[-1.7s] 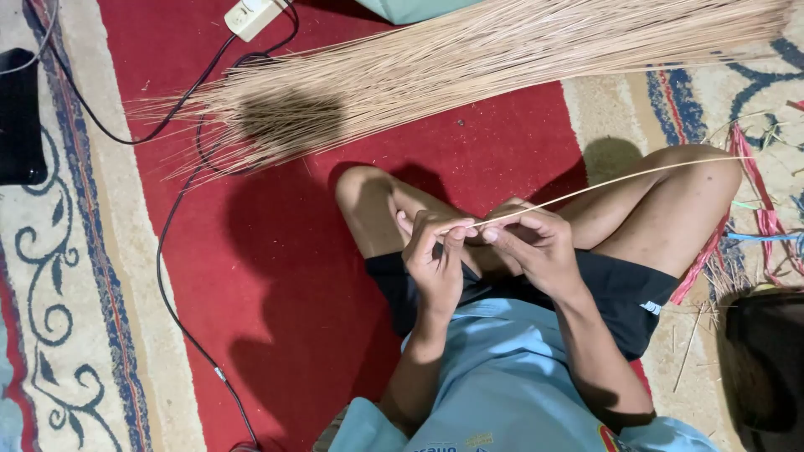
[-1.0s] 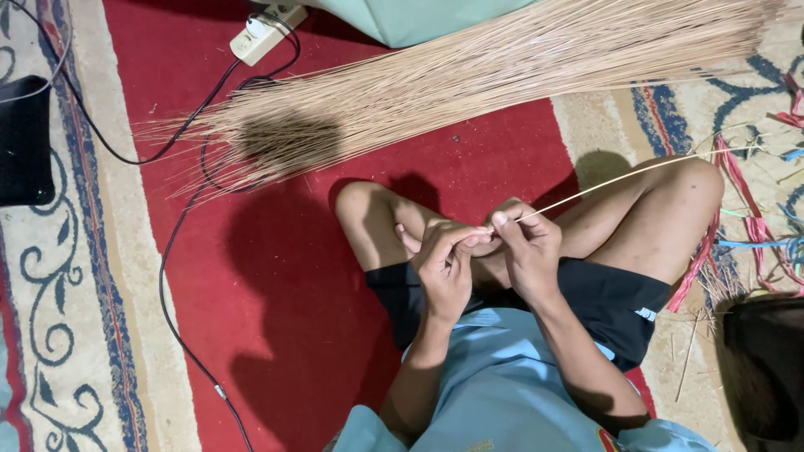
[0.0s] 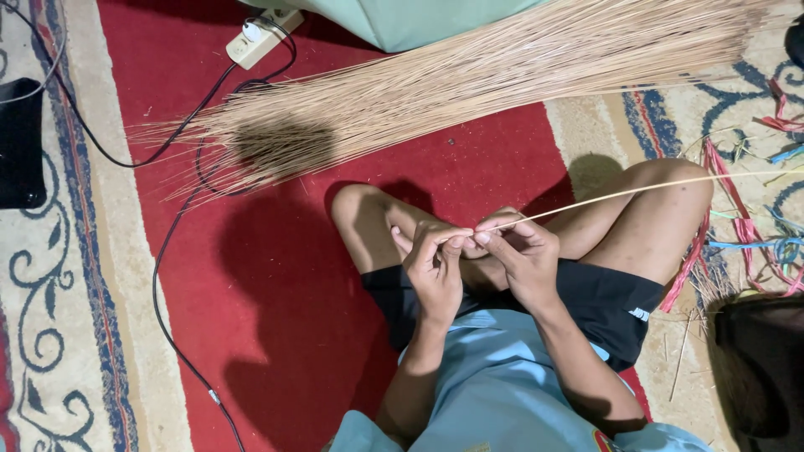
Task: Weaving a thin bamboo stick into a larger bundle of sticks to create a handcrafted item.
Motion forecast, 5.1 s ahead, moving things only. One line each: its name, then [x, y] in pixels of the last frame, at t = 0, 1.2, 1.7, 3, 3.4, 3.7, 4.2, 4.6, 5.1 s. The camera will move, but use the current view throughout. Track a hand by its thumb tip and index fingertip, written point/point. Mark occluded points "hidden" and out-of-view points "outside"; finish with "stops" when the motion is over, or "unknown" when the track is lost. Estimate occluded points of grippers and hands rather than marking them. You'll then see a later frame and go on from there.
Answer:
single thin bamboo stick: [641, 190] [633, 210] [633, 208] [635, 213] [639, 207] [638, 208] [633, 195] [625, 199] [640, 212]
left hand: [458, 229]/[471, 231] [477, 226]/[466, 233] [437, 242]/[432, 213] [456, 229]/[456, 229] [452, 222]/[460, 226] [475, 225]/[473, 226] [418, 226]/[433, 218] [457, 226]/[460, 231] [465, 226]/[461, 230]
right hand: [476, 235]/[477, 226] [516, 222]/[506, 225] [513, 219]/[504, 224] [509, 218]/[501, 224] [510, 217]/[504, 223] [507, 218]/[500, 223] [523, 209]/[512, 212] [502, 222]/[497, 221] [477, 234]/[478, 227]

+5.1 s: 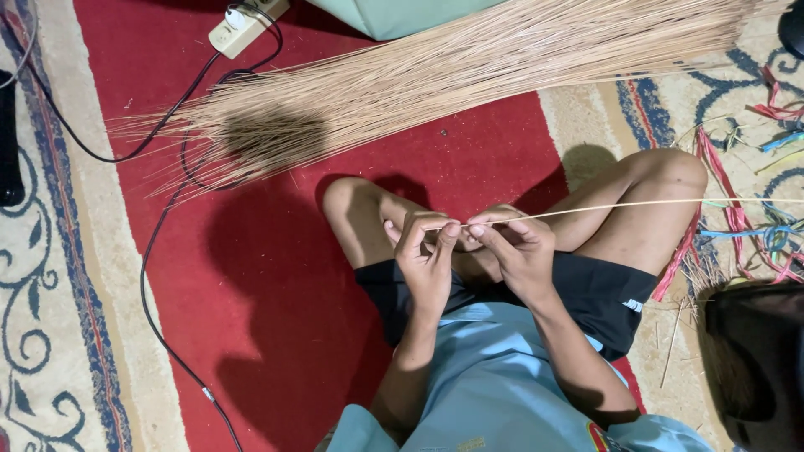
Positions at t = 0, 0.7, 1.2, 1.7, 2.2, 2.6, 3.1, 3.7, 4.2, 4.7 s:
single thin bamboo stick: [634, 203] [639, 195] [615, 218] [587, 205] [552, 214] [520, 220] [500, 219] [462, 221] [464, 211] [424, 212]
left hand: [457, 220]/[454, 224] [444, 224]/[444, 227] [445, 218]/[460, 229] [432, 218]/[461, 222] [430, 214]/[459, 217] [443, 211]/[468, 219] [443, 211]/[470, 219] [438, 211]/[466, 216] [411, 212]/[439, 209] [419, 210]/[445, 210]
right hand: [470, 228]/[471, 221] [514, 203]/[499, 216] [487, 217]/[476, 225] [508, 206]/[490, 196] [509, 206]/[502, 186] [509, 208]/[499, 196] [545, 200]/[534, 182] [543, 198]/[540, 174] [555, 196]/[542, 185] [541, 195]/[540, 180]

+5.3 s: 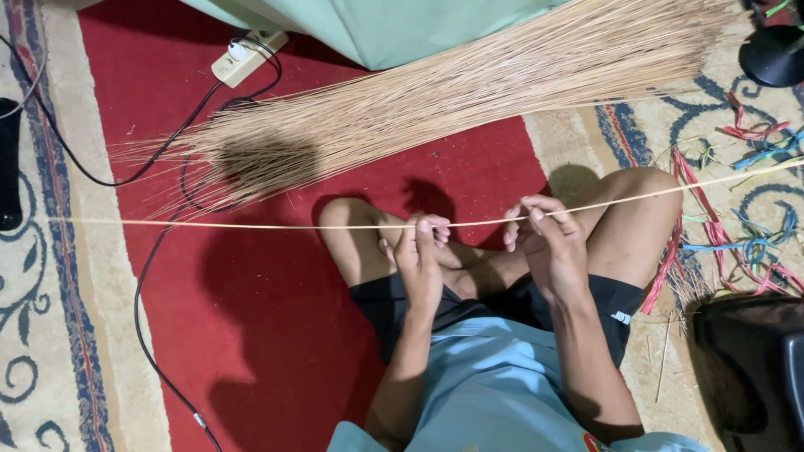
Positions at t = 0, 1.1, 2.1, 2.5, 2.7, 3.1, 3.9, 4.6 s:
single thin bamboo stick: [415, 226] [436, 228] [418, 233] [438, 234] [439, 236] [447, 234] [439, 237] [449, 231]
left hand: [421, 222]/[447, 225] [424, 224]/[448, 224] [420, 223]/[437, 226] [431, 229]/[450, 228] [432, 231]/[451, 231] [431, 230]/[451, 231] [455, 228]/[467, 235] [444, 224]/[463, 228]
right hand: [533, 213]/[525, 200] [546, 211]/[540, 196] [542, 219]/[537, 214] [536, 216]/[525, 224] [532, 216]/[515, 212] [526, 218]/[518, 203] [526, 223]/[517, 226] [534, 218]/[524, 208]

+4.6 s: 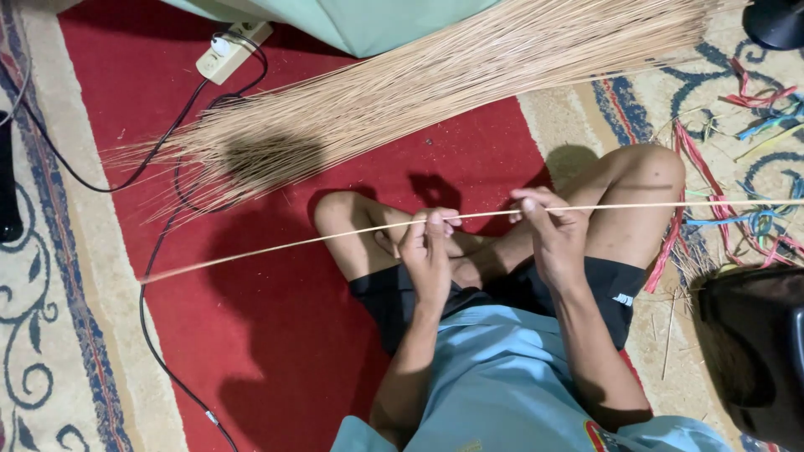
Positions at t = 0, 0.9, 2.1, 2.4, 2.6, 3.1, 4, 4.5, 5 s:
single thin bamboo stick: [440, 218] [388, 229] [376, 229] [357, 226] [358, 229] [341, 236] [333, 226] [323, 231] [325, 238]
left hand: [434, 212]/[454, 215] [431, 218]/[451, 219] [430, 211]/[453, 209] [416, 207]/[440, 207] [429, 208]/[450, 209] [429, 216]/[452, 220] [419, 213]/[448, 215] [435, 215]/[451, 216] [434, 219]/[452, 222]
right hand: [526, 201]/[516, 191] [486, 227]/[485, 224] [533, 199]/[525, 190] [553, 188]/[545, 180] [518, 201]/[512, 198] [524, 207]/[513, 204] [507, 220]/[506, 211] [517, 207]/[507, 203] [509, 219]/[506, 220]

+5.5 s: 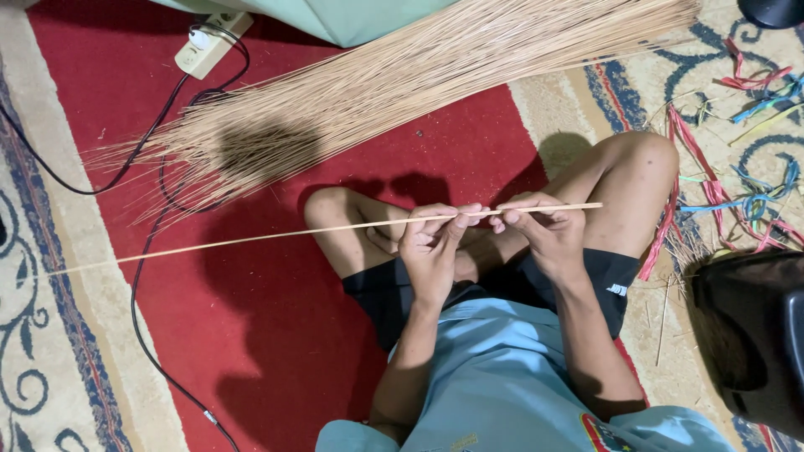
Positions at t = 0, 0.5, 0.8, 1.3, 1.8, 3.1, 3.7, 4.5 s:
left hand: [464, 214]/[454, 214] [455, 209]/[447, 209] [454, 209]/[448, 209] [440, 206]/[435, 204] [437, 208]/[430, 208] stops
right hand: [498, 215]/[496, 212] [508, 200]/[501, 199] [565, 188]/[513, 207] [518, 200]/[503, 209] [537, 192]/[521, 191] [541, 200]/[527, 202] [539, 198]/[537, 202] [513, 211]/[512, 218]

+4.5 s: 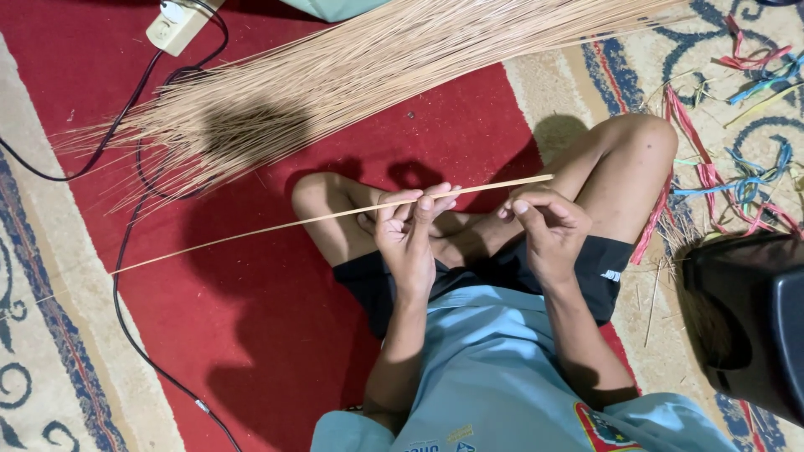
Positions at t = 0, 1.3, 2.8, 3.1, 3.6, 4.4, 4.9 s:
single thin bamboo stick: [294, 223] [279, 232] [282, 236] [275, 242] [279, 228] [285, 226] [288, 227]
right hand: [510, 198]/[509, 205] [508, 185]/[503, 159] [496, 188]/[487, 187] [480, 206]/[474, 213] [506, 176]/[501, 203] [495, 198]/[488, 208] [535, 180]/[525, 176]

